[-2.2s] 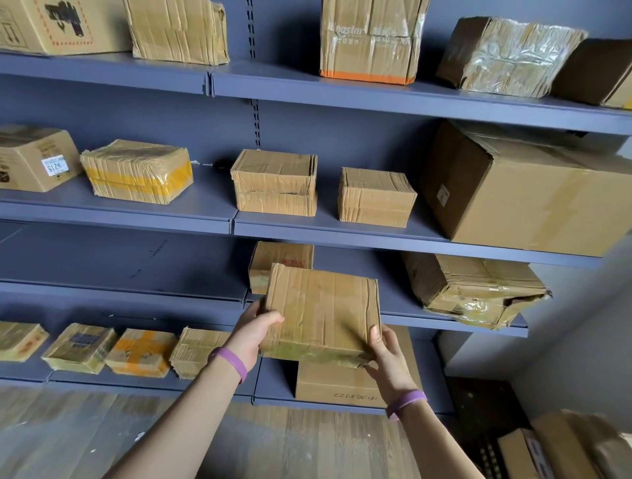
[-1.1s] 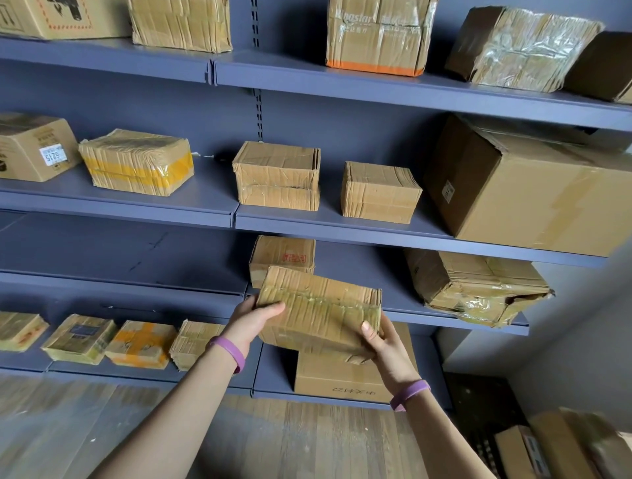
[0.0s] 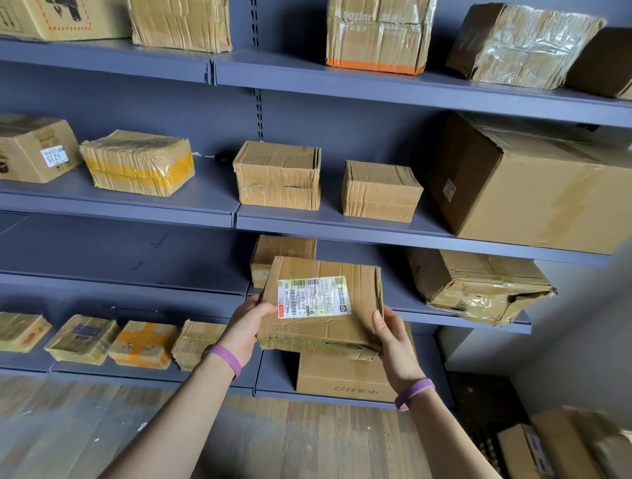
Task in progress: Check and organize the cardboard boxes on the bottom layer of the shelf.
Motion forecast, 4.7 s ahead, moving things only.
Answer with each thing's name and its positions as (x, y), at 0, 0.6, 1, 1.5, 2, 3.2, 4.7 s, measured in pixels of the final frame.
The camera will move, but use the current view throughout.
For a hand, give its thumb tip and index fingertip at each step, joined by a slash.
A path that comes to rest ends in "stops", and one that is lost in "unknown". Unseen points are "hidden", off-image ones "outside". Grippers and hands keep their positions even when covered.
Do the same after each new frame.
taped cardboard box with white and red shipping label: (321, 305) (323, 317) (328, 317) (352, 307) (376, 281) (369, 272) (369, 272)
left hand: (276, 309)/(282, 299) (281, 295)/(283, 305) (283, 284)/(287, 301) (305, 313)/(309, 303) (345, 275)/(342, 282) (347, 298)/(346, 297) (462, 299)/(442, 289)
right hand: (369, 313)/(369, 305) (373, 331)/(379, 309) (360, 338)/(373, 312) (395, 313)/(398, 311) (406, 308)/(416, 300) (408, 304)/(410, 300) (531, 325)/(526, 319)

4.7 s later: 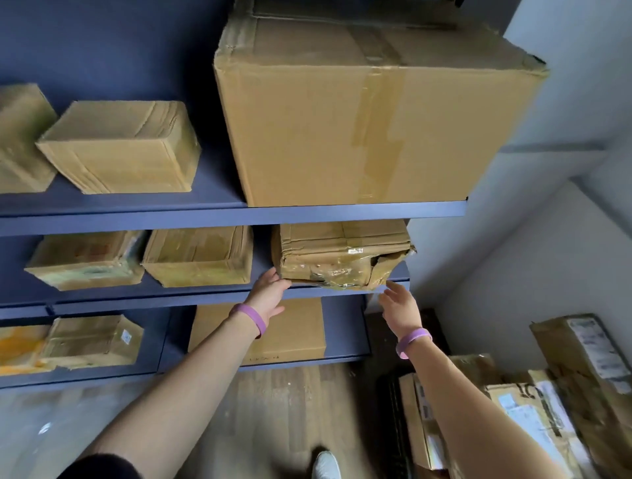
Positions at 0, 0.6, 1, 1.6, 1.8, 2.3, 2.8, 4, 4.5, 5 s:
large crushed cardboard box marked with an O: (343, 254) (345, 256) (350, 267) (315, 377) (295, 434) (303, 464) outside outside outside outside
left hand: (288, 281)/(276, 267) (293, 276)/(276, 249) (293, 300)/(280, 271) (216, 418)/(215, 366) (181, 456)/(179, 395) outside/(136, 420) outside outside outside outside
right hand: (382, 297)/(385, 286) (392, 274)/(400, 254) (400, 287)/(403, 269) (378, 419)/(414, 378) (367, 469)/(409, 411) (403, 463)/(466, 448) outside/(383, 468) outside outside outside/(301, 458)

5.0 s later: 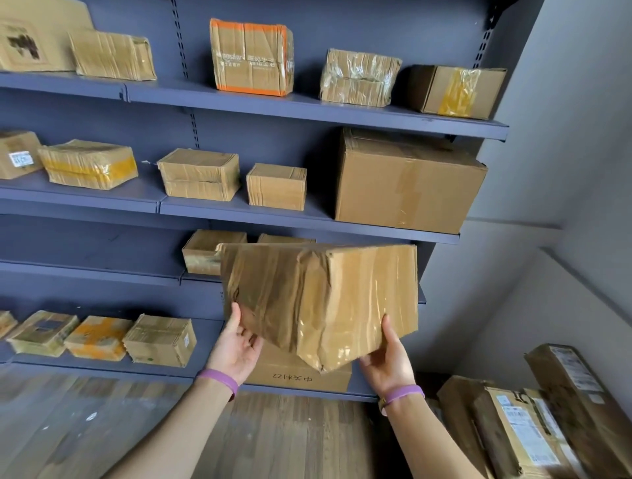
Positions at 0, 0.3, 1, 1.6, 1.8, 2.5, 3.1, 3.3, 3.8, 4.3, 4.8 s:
large crushed cardboard box marked with an O: (320, 302) (337, 297) (300, 294) (336, 299) (340, 306) (312, 313) (319, 341) (317, 337) (315, 313) (320, 313) (329, 321)
left hand: (241, 302)/(259, 305) (279, 327)/(292, 333) (256, 315)/(265, 309) (267, 313)/(280, 311) (258, 294)/(277, 311) (262, 317)/(251, 317) (261, 302)/(251, 313) (228, 277)/(240, 311) (253, 312)/(254, 305) (245, 342)/(246, 311) (230, 288)/(251, 322)
right hand: (380, 315)/(368, 314) (351, 317)/(342, 313) (390, 335)/(351, 333) (344, 328)/(336, 327) (344, 332)/(338, 335) (363, 372)/(358, 360) (374, 313)/(377, 312) (374, 329)/(377, 322) (384, 326)/(378, 317) (395, 288)/(393, 295) (387, 334)/(396, 317)

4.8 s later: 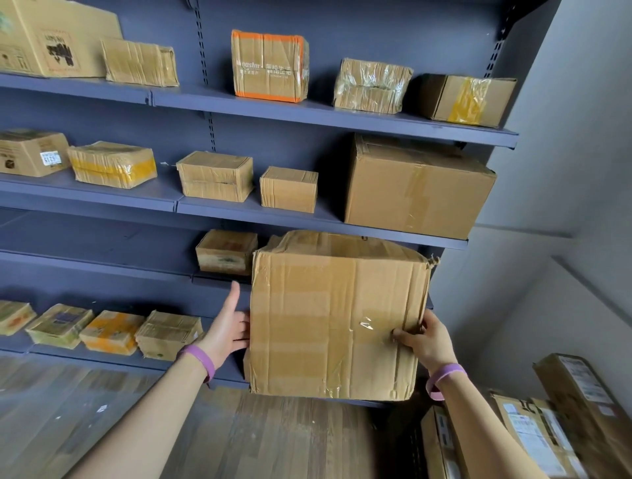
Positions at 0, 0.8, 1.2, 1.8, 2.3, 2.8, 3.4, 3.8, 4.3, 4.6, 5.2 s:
large crushed cardboard box marked with an O: (336, 318) (332, 309) (318, 297) (327, 310) (318, 307) (327, 324) (329, 309) (329, 297) (351, 319) (371, 315) (405, 267)
left hand: (242, 282)/(260, 317) (269, 311)/(257, 310) (255, 320)/(248, 307) (229, 288)/(255, 312) (247, 324)/(260, 323) (248, 337)/(257, 327) (265, 287)/(264, 297) (254, 275)/(272, 303) (278, 313)/(285, 310) (287, 331)/(303, 309) (345, 270)/(346, 280)
right hand: (393, 334)/(402, 317) (385, 330)/(385, 339) (388, 329)/(388, 303) (383, 350)/(393, 328) (386, 372)/(389, 341) (420, 278)/(404, 285) (396, 335)/(399, 312) (413, 351)/(398, 329) (422, 310)/(403, 325) (430, 330)/(421, 325) (435, 319)/(430, 301)

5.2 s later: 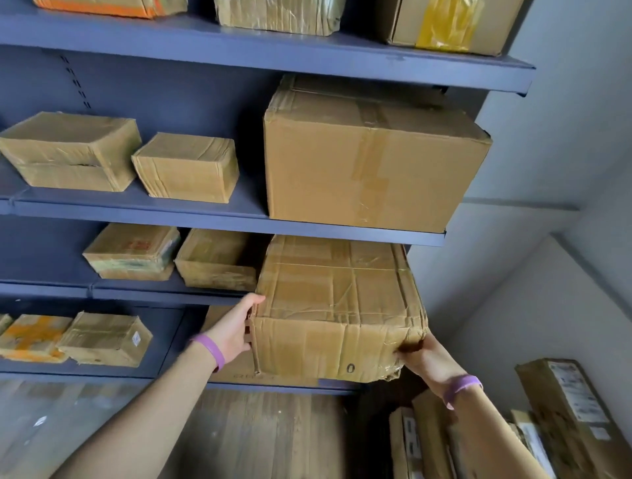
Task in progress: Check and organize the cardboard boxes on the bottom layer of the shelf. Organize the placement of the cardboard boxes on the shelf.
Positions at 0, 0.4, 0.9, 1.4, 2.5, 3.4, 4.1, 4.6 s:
large crushed cardboard box marked with an O: (339, 310) (351, 271) (351, 255) (352, 259) (302, 282) hidden hidden hidden
left hand: (266, 295)/(273, 303) (286, 267)/(291, 272) (290, 247)/(297, 247) (293, 246)/(296, 249) outside/(4, 322) unknown
right hand: (394, 359)/(389, 327) (387, 310)/(389, 294) (381, 290)/(384, 280) (382, 294)/(383, 278) (69, 293)/(83, 294) outside outside outside

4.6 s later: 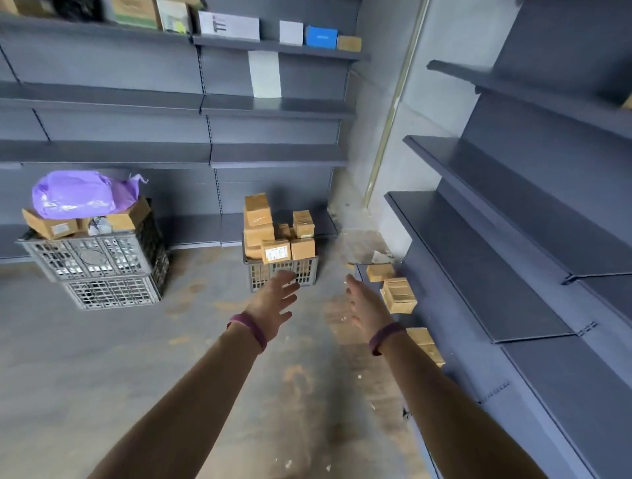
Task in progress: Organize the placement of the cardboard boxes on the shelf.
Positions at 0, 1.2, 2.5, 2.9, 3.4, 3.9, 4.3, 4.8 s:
small narrow brown cardboard box: (380, 272) (380, 272) (380, 272) (379, 270) (383, 275) (382, 265) (386, 259) (385, 259)
left hand: (289, 272)/(296, 276) (347, 158)/(352, 161) (368, 235)/(370, 239) (372, 258)/(373, 259) (376, 272)/(378, 270) (375, 268)/(378, 261) (370, 250)/(379, 244) (373, 248)/(374, 245)
right hand: (346, 278)/(338, 290) (369, 160)/(365, 168) (377, 246)/(373, 249) (376, 262)/(377, 268) (374, 274)/(378, 272) (376, 274)/(381, 265) (389, 256)/(397, 259) (382, 255)/(393, 260)

